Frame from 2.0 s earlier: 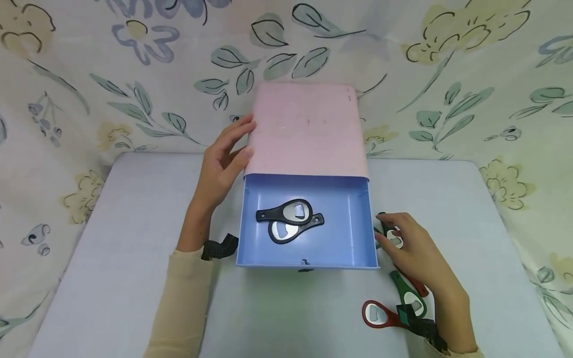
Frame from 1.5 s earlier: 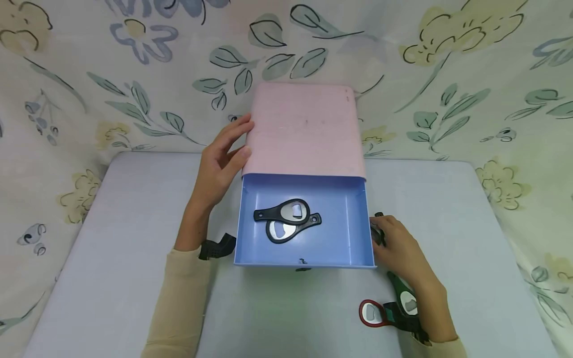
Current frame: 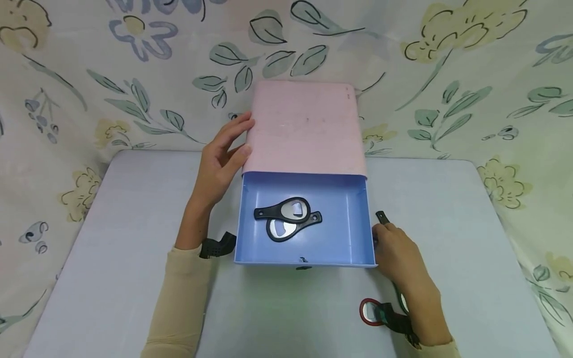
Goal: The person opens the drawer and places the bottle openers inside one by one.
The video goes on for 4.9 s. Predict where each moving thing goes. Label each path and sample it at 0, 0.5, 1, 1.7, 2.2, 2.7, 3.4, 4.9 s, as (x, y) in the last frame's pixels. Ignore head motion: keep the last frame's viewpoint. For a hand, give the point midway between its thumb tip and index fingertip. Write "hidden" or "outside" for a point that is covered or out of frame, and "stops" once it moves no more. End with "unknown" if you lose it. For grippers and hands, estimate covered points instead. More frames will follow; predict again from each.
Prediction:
green bottle opener: (375, 240) (377, 243) (380, 247) (386, 237) (394, 232) (405, 232) (415, 224) (316, 225)
right hand: (371, 245) (367, 244) (369, 245) (379, 238) (391, 235) (400, 238) (405, 227) (314, 228)

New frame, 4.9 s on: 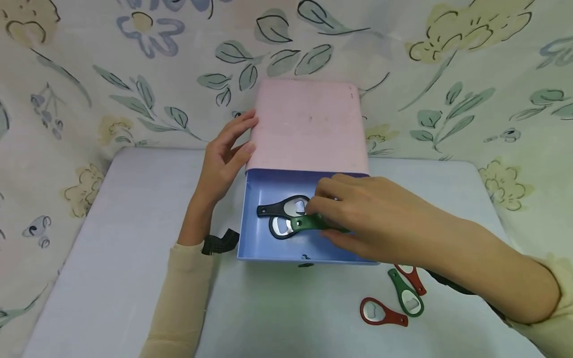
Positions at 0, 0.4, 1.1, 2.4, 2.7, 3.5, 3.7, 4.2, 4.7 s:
green bottle opener: (320, 223) (319, 238) (320, 243) (320, 243) (320, 243) (320, 243) (320, 243) (320, 243) hidden
blue plastic drawer: (307, 216) (307, 216) (307, 216) (307, 216) (308, 219) (308, 215) (308, 206) (309, 192) (308, 185)
right hand: (318, 226) (315, 231) (324, 269) (298, 282) (298, 277) (294, 269) (293, 260) (295, 222) (297, 198)

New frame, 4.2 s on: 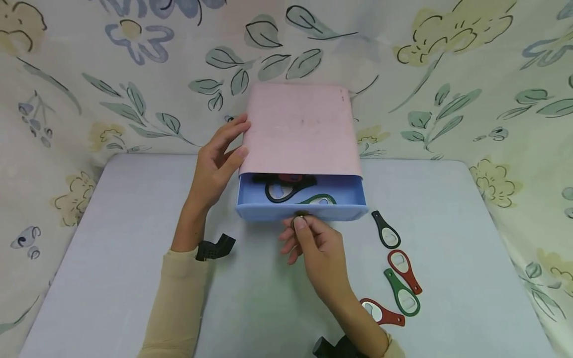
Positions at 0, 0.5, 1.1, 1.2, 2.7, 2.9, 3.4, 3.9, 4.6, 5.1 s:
blue plastic drawer: (302, 195) (301, 187) (300, 180) stops
purple plastic drawer: hidden (290, 200) (290, 200) (290, 200) (290, 200) (297, 199) (295, 199) (297, 202) (298, 212) (295, 218)
right hand: (288, 224) (290, 201) (290, 190) (289, 190) (292, 210) (290, 209) (291, 210) (293, 214) (291, 241) (292, 257)

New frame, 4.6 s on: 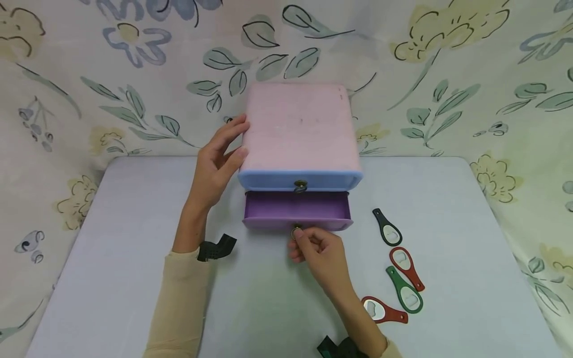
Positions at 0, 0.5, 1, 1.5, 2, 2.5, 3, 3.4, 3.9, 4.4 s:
purple plastic drawer: (298, 211) (296, 217) (298, 225) stops
red bottle opener: (384, 311) (384, 311) (384, 311) (384, 311) (384, 311) (384, 311) (384, 311) (384, 311) (367, 313) (368, 315)
right hand: (292, 240) (293, 256) (295, 271) (295, 273) (293, 273) (301, 283) (335, 286) (353, 303) (361, 317) (369, 323)

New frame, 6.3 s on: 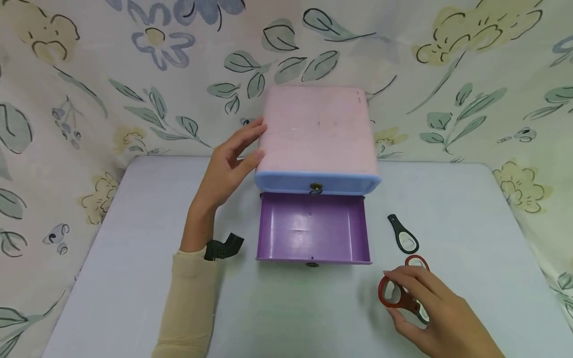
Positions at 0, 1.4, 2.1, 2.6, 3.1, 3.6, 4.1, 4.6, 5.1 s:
red bottle opener: (398, 297) (347, 239) (312, 236) (302, 233) (297, 240) stops
right hand: (388, 297) (341, 244) (304, 242) (296, 240) (301, 239) (320, 246) (356, 251) (390, 257) (394, 270)

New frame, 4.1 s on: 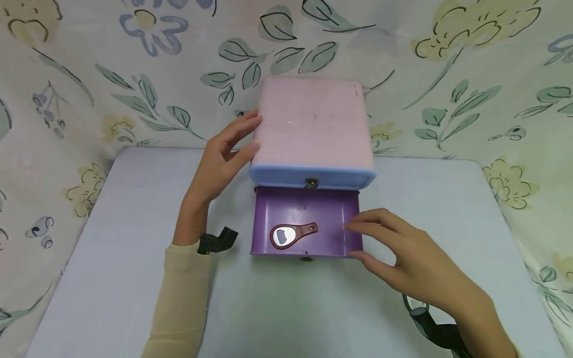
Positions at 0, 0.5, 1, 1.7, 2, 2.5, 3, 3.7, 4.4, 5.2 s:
green bottle opener: (414, 301) (414, 301) (414, 301) (407, 291) (409, 297) (409, 297) (407, 300) (413, 299) (399, 286) (386, 268)
right hand: (352, 246) (384, 252) (387, 264) (396, 288) (403, 298) (410, 304) (409, 305) (410, 300) (398, 288) (385, 269)

